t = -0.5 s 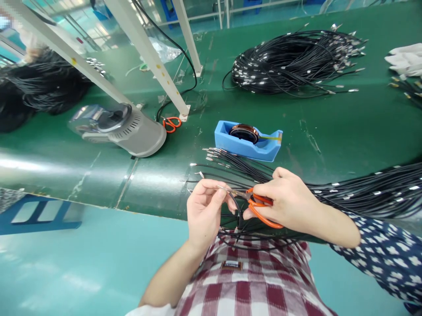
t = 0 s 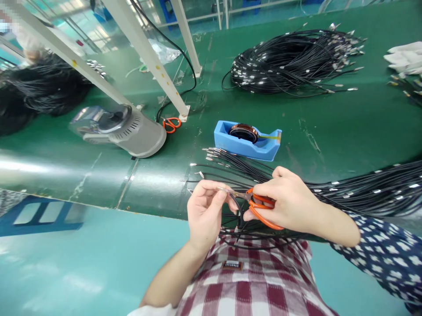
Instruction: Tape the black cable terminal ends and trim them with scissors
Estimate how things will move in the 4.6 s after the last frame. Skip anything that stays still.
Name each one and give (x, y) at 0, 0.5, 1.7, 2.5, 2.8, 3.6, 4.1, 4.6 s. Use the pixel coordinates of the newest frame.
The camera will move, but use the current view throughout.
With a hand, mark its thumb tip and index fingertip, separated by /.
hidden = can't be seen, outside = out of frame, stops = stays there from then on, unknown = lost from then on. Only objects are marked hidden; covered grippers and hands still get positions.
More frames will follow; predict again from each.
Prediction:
orange-handled scissors: (256, 202) (257, 204) (257, 207) (259, 205) (254, 201) (252, 198) (261, 188) (255, 192)
left hand: (227, 189)/(225, 189) (229, 190)/(227, 190) (227, 186)/(224, 189) (226, 187)/(224, 188) (227, 187)/(225, 189) (230, 188)/(225, 190) (230, 187)/(228, 187) (234, 195)/(236, 199)
right hand: (244, 209)/(270, 206) (244, 207)/(269, 208) (239, 218)/(269, 211) (243, 213)/(270, 208) (240, 210)/(268, 204) (244, 193)/(262, 198) (241, 202)/(254, 200) (239, 219)/(249, 205)

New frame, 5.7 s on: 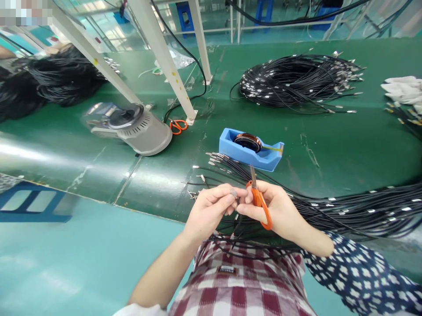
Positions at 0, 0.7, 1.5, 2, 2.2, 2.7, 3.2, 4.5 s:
orange-handled scissors: (258, 197) (272, 194) (269, 199) (273, 195) (279, 184) (287, 203) (286, 211) (286, 212)
black cable with metal terminal: (236, 209) (233, 197) (234, 205) (237, 203) (243, 200) (246, 208) (253, 212) (253, 212)
left hand: (236, 195)/(244, 195) (243, 192)/(245, 191) (242, 192)/(241, 192) (244, 196)/(246, 195) (245, 203)/(251, 201) (247, 206)/(256, 204) (253, 210)/(261, 211) (252, 211)/(258, 220)
right hand: (235, 212)/(250, 205) (259, 202)/(276, 191) (278, 193)/(288, 206) (270, 189)/(283, 199) (258, 189)/(268, 192) (269, 211)/(289, 204) (289, 203)/(311, 213) (303, 201)/(311, 215)

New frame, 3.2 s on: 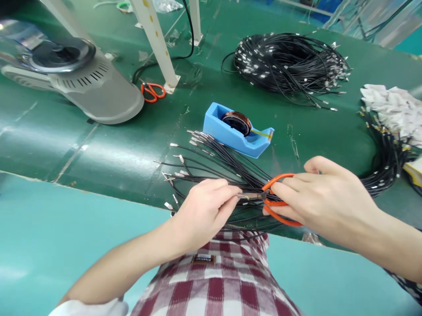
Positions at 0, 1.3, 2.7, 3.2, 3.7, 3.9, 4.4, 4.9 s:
orange-handled scissors: (270, 197) (270, 199) (268, 202) (267, 202) (266, 202) (277, 183) (265, 181) (247, 186)
black cable with metal terminal: (236, 197) (236, 198) (236, 199) (236, 199) (236, 199) (232, 196) (226, 195) hidden
left hand: (237, 196)/(244, 197) (236, 197)/(240, 206) (236, 197)/(241, 206) (236, 198)/(243, 204) (236, 199)/(245, 204) (234, 196)/(241, 197) (233, 195)/(238, 191) (154, 177)/(151, 185)
right hand: (275, 191)/(293, 201) (289, 189)/(292, 203) (293, 194)/(291, 207) (269, 197)/(286, 205) (275, 191)/(285, 205) (256, 186)/(267, 194) (238, 198)/(250, 185) (228, 199)/(237, 192)

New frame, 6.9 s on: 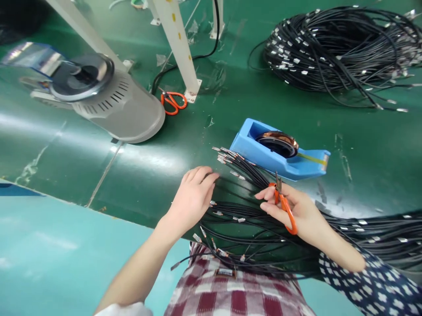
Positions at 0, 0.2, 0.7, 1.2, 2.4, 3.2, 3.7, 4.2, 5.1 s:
orange-handled scissors: (282, 202) (283, 203) (279, 208) (283, 208) (270, 213) (274, 219) (273, 219) (276, 212) (271, 216)
black cable with metal terminal: hidden hidden (254, 193) (261, 207) (255, 211) (257, 215) (259, 217) (254, 209) (256, 216)
left hand: (211, 184)/(221, 180) (215, 190)/(214, 197) (235, 191)/(236, 192) (243, 202)/(238, 194) (243, 201)/(242, 198) (245, 206)/(243, 204) (249, 208)/(245, 208) (243, 201)/(237, 198) (246, 206)/(241, 204)
right hand: (263, 204)/(267, 201) (263, 206)/(265, 202) (259, 207)/(263, 197) (267, 213)/(282, 211) (257, 220)/(278, 217) (259, 229)/(283, 222) (258, 224)/(284, 224) (262, 216)/(284, 214) (257, 225)/(283, 220)

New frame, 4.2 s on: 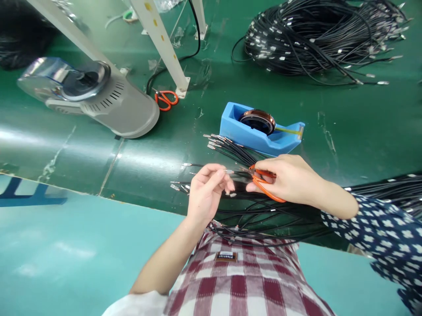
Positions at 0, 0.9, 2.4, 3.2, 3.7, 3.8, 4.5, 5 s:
orange-handled scissors: (260, 181) (257, 186) (238, 172) (237, 175) (236, 176) (236, 176) (240, 174) (233, 181)
black cable with metal terminal: (237, 176) (239, 181) (212, 168) (212, 173) (212, 174) (212, 174) (213, 173) (211, 179)
left hand: (226, 169)/(223, 170) (228, 172)/(226, 174) (192, 162)/(198, 161) (195, 169)/(199, 168) (194, 170)/(196, 169) (196, 171)/(195, 170) (193, 165)/(193, 172) (194, 166)/(193, 176)
right hand: (247, 184)/(268, 182) (244, 194)/(268, 189) (224, 177)/(248, 172) (229, 180)/(249, 175) (223, 184)/(247, 176) (223, 186)/(247, 177) (225, 182)/(249, 174) (222, 184)/(245, 181)

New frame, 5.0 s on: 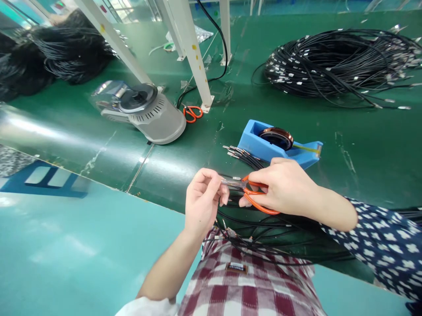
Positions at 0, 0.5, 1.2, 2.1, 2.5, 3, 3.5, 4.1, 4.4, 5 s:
orange-handled scissors: (252, 191) (254, 194) (254, 194) (278, 184) (261, 186) (258, 188) (262, 191) (263, 193) (263, 193) (265, 189)
black cable with metal terminal: (234, 187) (235, 188) (236, 188) (248, 178) (244, 180) (240, 182) (243, 183) (243, 185) stops
left hand: (220, 174)/(217, 182) (222, 176)/(220, 183) (222, 178)/(220, 185) (231, 166)/(229, 168) (231, 171)/(228, 177) (230, 173)/(227, 180) (232, 174)/(228, 180) (232, 176)/(228, 180) (233, 177)/(229, 181) (224, 182)/(226, 180)
right hand: (242, 193)/(263, 192) (240, 201)/(266, 198) (241, 204)/(265, 201) (262, 185)/(283, 190) (248, 189)/(267, 187) (245, 194)/(271, 191) (250, 197)/(275, 194) (247, 198)/(276, 198) (250, 198)/(278, 199) (250, 196)/(272, 195)

